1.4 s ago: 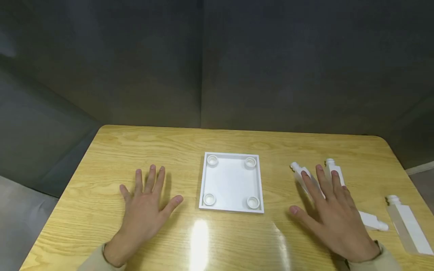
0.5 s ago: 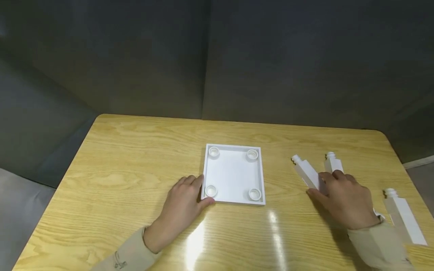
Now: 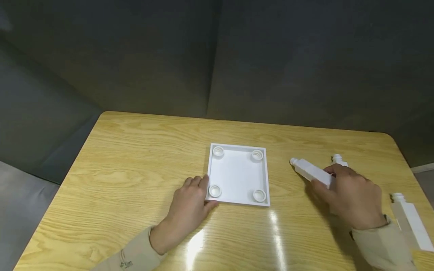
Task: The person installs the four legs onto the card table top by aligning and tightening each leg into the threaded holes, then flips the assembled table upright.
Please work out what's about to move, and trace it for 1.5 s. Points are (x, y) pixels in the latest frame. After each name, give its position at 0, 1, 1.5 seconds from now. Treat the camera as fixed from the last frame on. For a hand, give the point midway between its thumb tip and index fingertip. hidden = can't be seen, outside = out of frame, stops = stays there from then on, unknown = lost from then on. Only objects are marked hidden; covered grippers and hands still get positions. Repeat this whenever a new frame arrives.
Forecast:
white square table leg: (313, 173) (289, 139) (259, 136)
right hand: (323, 177) (298, 136) (267, 132)

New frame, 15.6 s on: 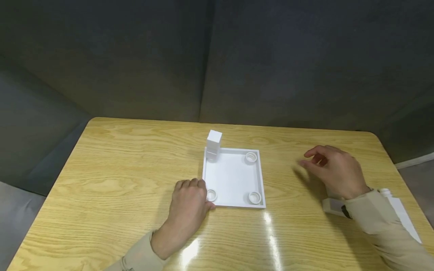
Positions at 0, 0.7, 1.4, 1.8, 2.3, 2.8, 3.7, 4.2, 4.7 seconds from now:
white square table leg: hidden (330, 171) (331, 175) (329, 175) (311, 159) (299, 143) (270, 141) (261, 145) (259, 147)
right hand: (307, 160) (327, 171) (339, 178) (338, 182) (326, 165) (316, 145) (277, 133) (264, 138) (260, 140)

